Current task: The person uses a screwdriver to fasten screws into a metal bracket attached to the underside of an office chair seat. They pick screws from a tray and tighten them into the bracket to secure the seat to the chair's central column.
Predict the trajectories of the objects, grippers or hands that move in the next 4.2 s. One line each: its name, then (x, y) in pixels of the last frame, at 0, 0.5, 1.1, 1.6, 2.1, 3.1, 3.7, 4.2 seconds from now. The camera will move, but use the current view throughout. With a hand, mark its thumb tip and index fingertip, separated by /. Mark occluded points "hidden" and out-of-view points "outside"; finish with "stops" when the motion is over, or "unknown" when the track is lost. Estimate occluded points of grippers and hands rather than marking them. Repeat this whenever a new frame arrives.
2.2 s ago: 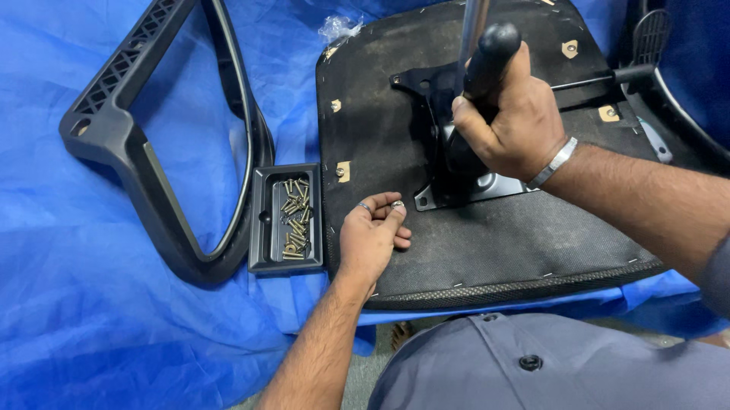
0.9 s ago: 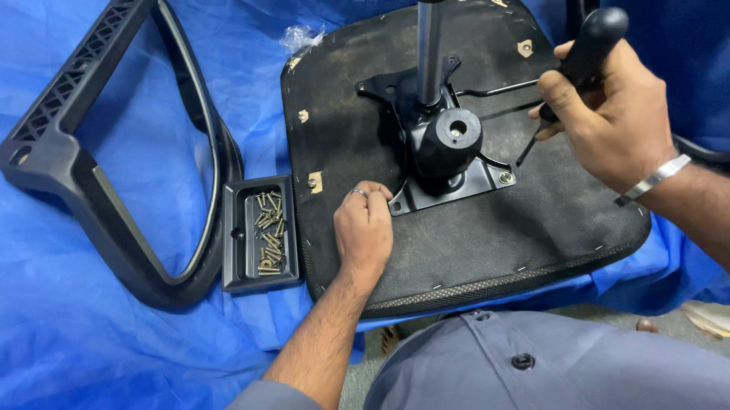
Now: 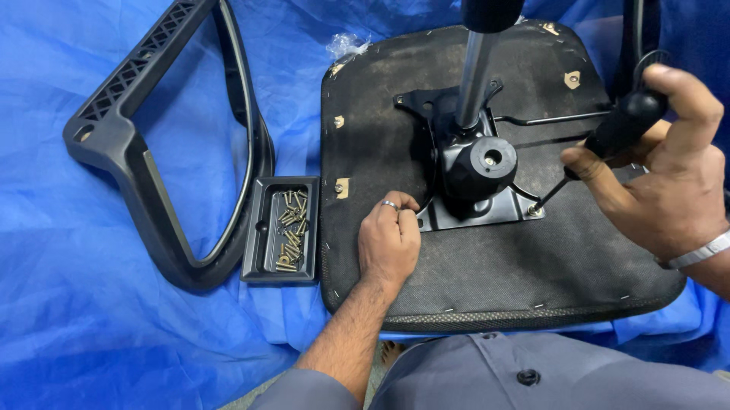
black-handled screwdriver: (592, 151) (602, 159) (594, 162) (597, 133) (605, 153) (616, 182) hidden hidden
left hand: (402, 211)/(412, 208) (406, 212)/(417, 209) (409, 210)/(417, 204) (408, 217)/(412, 211) (403, 222)/(411, 209) (413, 221)/(416, 207) (453, 232)/(415, 213) (446, 233)/(420, 205)
right hand: (569, 150)/(649, 79) (615, 136)/(660, 84) (604, 147)/(623, 101) (625, 99)/(628, 67) (479, 204)/(481, 133) (556, 159)/(558, 118) (521, 194)/(537, 186) (517, 190)/(534, 186)

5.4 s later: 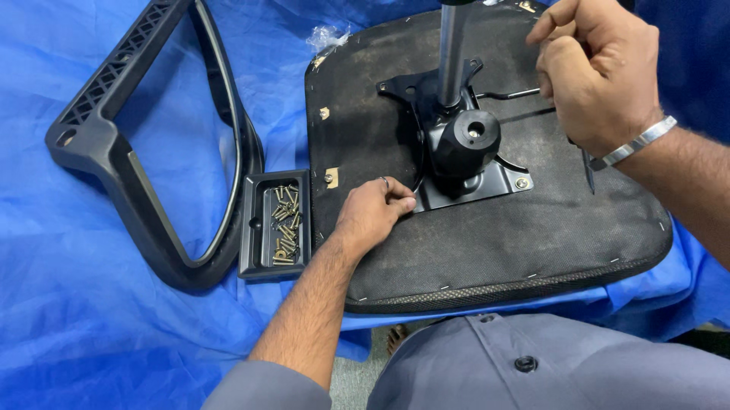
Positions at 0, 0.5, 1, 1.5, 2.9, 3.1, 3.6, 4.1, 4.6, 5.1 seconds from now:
black-handled screwdriver: (584, 154) (558, 148) (531, 137) (526, 115) (579, 109) (576, 114) (565, 122) (562, 126) (609, 105) hidden
brass screw: (412, 199) (414, 197) (399, 195) (383, 194) hidden hidden hidden hidden hidden hidden
left hand: (409, 202)/(407, 199) (412, 198)/(411, 193) (420, 204)/(418, 195) (379, 183)/(386, 185) (429, 214)/(406, 193) (429, 215)/(406, 193) (429, 214)/(408, 193) (428, 215)/(407, 192) (426, 216)/(405, 198) (428, 219)/(409, 192)
right hand: (566, 38)/(542, 43) (539, 32)/(513, 36) (524, 29)/(495, 35) (478, 17)/(462, 26) (579, 85)/(620, 11) (570, 95)/(606, 23) (569, 118)/(591, 57) (567, 126)/(581, 68) (590, 64)/(592, 37) (468, 176)/(461, 112)

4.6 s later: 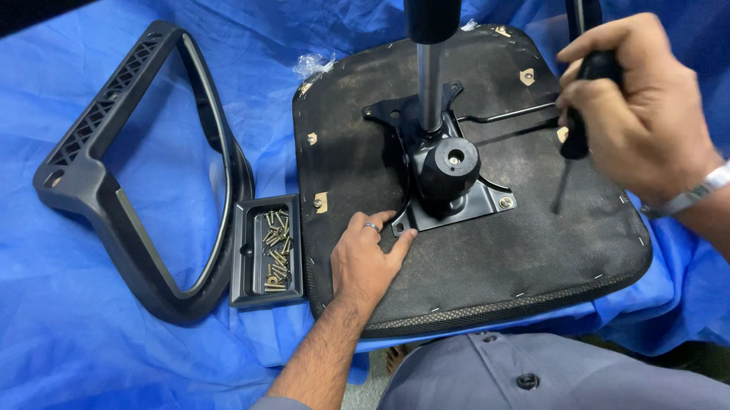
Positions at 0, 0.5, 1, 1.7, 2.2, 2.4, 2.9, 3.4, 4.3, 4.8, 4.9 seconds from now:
black-handled screwdriver: (578, 131) hidden hidden (459, 131) (465, 131) (464, 132) (453, 132) (390, 153) (371, 168) stops
left hand: (412, 235)/(391, 217) (414, 238)/(395, 212) (413, 234)/(392, 214) (397, 221)/(393, 219) (396, 219)/(392, 215) (397, 219)/(395, 215) (396, 222)/(397, 212) stops
right hand: (558, 93)/(559, 68) (449, 197)/(441, 135) (451, 204)/(442, 131) (459, 79)/(435, 39) (457, 85)/(442, 32) (456, 84)/(441, 33) (445, 85)/(430, 32) (365, 116)/(366, 81) (346, 152)/(335, 116) (353, 157)/(356, 111) (358, 159)/(361, 113)

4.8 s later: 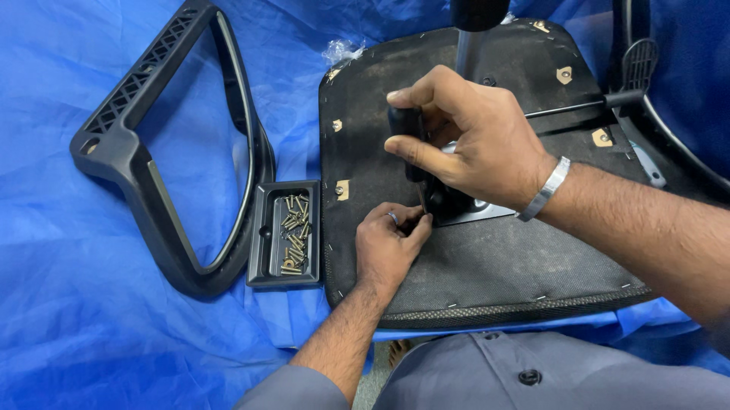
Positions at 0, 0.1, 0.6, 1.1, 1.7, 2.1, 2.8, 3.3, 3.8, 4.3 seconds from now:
black-handled screwdriver: (413, 159) (415, 158) (421, 168) (454, 154) (458, 140) (449, 148) (443, 154) (595, 137) (578, 177) (569, 178)
brass screw: (425, 214) (426, 216) (437, 228) (424, 212) (425, 210) (427, 216) (428, 214) (428, 213) (407, 207) (409, 217)
small brass washer: hidden hidden hidden hidden hidden hidden hidden hidden (428, 221) (413, 220)
left hand: (427, 217)/(416, 221) (427, 220)/(417, 216) (435, 233)/(426, 221) (421, 215)/(420, 207) (426, 217)/(424, 215) (426, 218)/(421, 213) (430, 220)/(422, 215) (429, 221)/(426, 208) (409, 213)/(405, 206) (419, 221)/(406, 210)
right hand: (395, 147)/(402, 101) (399, 149)/(406, 103) (399, 172)/(408, 124) (451, 138)/(477, 92) (454, 122)/(487, 80) (445, 136)/(463, 90) (437, 139)/(452, 90) (608, 81)/(622, 67) (568, 132)/(586, 119) (453, 188)/(489, 122)

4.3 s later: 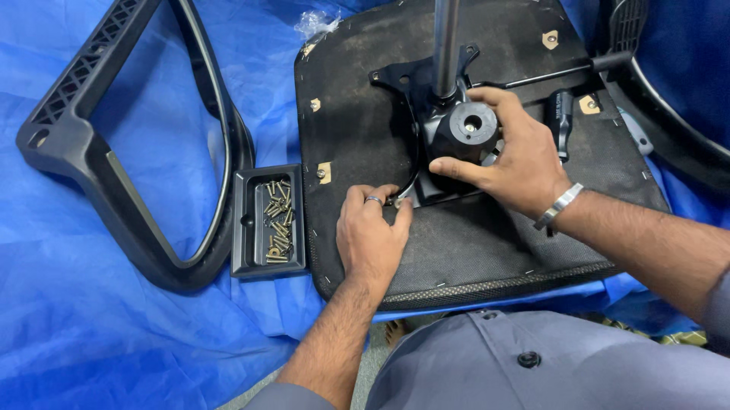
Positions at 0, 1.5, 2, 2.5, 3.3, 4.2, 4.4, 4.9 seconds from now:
brass screw: (396, 199) (381, 198) (365, 201) (367, 207) (372, 197) (383, 202) (381, 202) (406, 212)
small brass washer: (400, 203) (388, 206) hidden hidden (375, 191) (384, 201) (390, 204) (406, 213)
left hand: (407, 203)/(394, 193) (389, 215)/(378, 184) (365, 204)/(360, 199) (366, 213)/(360, 210) (364, 201)/(369, 198) (379, 204)/(381, 198) (382, 202)/(385, 202) (400, 214)/(402, 209)
right hand: (440, 168)/(476, 97) (444, 174)/(469, 94) (390, 218)/(390, 203) (392, 216)/(398, 210) (380, 190)/(376, 183) (389, 203)/(389, 195) (387, 202)/(390, 196) (413, 220)/(421, 219)

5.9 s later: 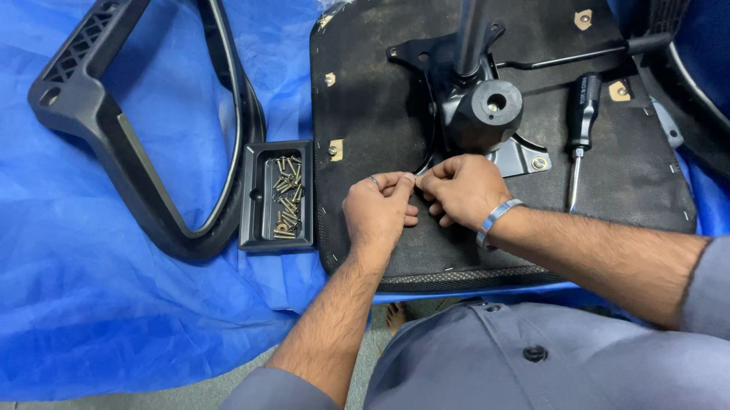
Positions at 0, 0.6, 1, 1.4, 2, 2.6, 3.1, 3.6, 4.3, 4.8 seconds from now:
black-handled screwdriver: (581, 139) (581, 139) (581, 139) (581, 139) (581, 139) (581, 139) (573, 128) hidden (380, 113) (374, 108)
left hand: (410, 176)/(408, 179) (410, 174)/(409, 178) (413, 173)/(412, 176) (418, 174)/(420, 181) (417, 176)/(418, 177) (417, 174)/(418, 173) (412, 177)/(413, 175) (421, 186)/(412, 178) stops
right hand: (423, 180)/(426, 190) (419, 175)/(423, 187) (420, 173)/(425, 187) (428, 175)/(429, 187) (428, 177)/(429, 188) (548, 131)/(554, 130) (557, 97)/(582, 92) (520, 55)/outside (417, 92)/(421, 23) (398, 109)/(395, 41)

